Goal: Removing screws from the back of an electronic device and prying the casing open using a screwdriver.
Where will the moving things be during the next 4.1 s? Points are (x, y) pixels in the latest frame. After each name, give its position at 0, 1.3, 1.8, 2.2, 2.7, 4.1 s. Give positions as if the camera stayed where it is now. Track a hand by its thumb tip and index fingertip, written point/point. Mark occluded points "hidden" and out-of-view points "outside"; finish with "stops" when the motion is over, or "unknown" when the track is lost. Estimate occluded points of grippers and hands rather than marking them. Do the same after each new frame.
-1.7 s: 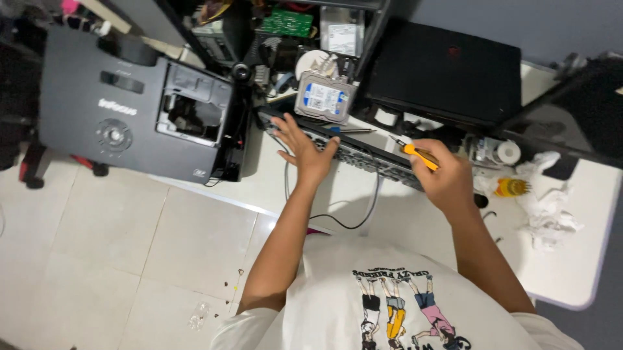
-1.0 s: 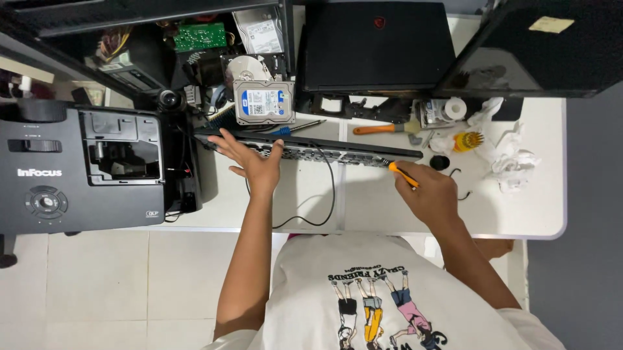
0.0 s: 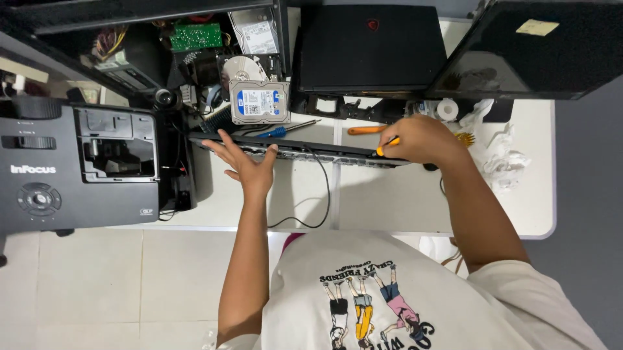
orange and black screwdriver: (387, 146) (413, 168) (409, 162) (397, 158) (411, 162) (393, 159)
left hand: (276, 151)/(219, 134) (272, 144)/(217, 141) (270, 142)/(215, 140) (268, 145)/(213, 144) stops
right hand: (384, 154)/(381, 151) (413, 169)/(412, 161) (414, 164)/(411, 167) (400, 164)/(395, 169) (412, 167)/(409, 160) (401, 167)/(395, 163)

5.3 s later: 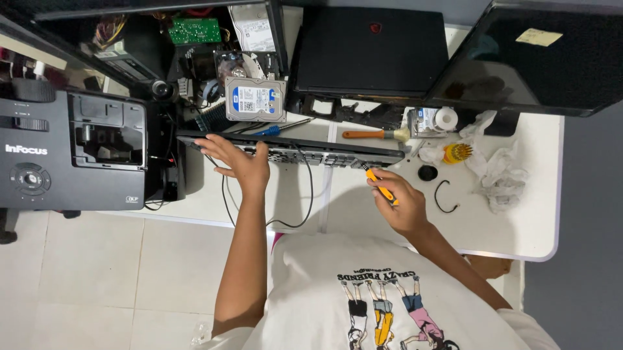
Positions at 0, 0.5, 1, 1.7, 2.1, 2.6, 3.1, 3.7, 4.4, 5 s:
orange and black screwdriver: (380, 186) (382, 184) (359, 185) (397, 192) (401, 190) (393, 183) (398, 147) (389, 153) (283, 146) (224, 141)
left hand: (262, 148)/(210, 136) (262, 148)/(210, 133) (262, 153)/(207, 139) (261, 153)/(210, 136) (260, 153)/(211, 135) (261, 154)/(224, 127) (260, 154)/(227, 128) (262, 152)/(225, 131) (273, 154)/(215, 158) (270, 154)/(216, 156)
right hand: (375, 189)/(376, 180) (383, 185)/(378, 183) (360, 182)/(355, 181) (379, 180)/(384, 175) (383, 178)/(391, 174) (377, 169)/(386, 168) (382, 156)/(388, 152) (382, 166)/(383, 159) (266, 155)/(269, 143) (217, 149)/(209, 141)

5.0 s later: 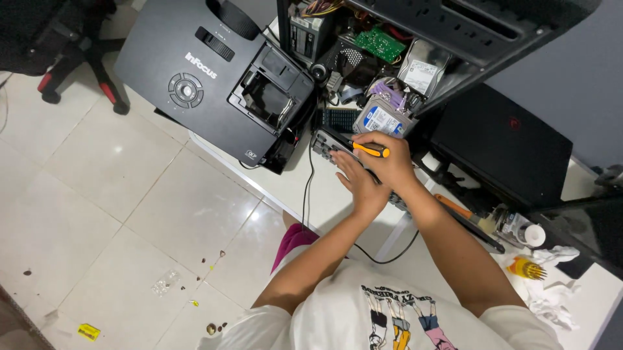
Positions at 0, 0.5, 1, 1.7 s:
black wired keyboard: (404, 194) (404, 196) (388, 178) (389, 182)
orange and black screwdriver: (368, 149) (378, 135) (486, 254) (539, 268)
left hand: (389, 179)/(339, 152) (393, 180)/(344, 150) (370, 168)/(327, 143) (373, 167)/(328, 146)
right hand: (356, 152)/(356, 142) (363, 142)/(367, 137) (469, 237)/(468, 239) (525, 249)/(526, 254)

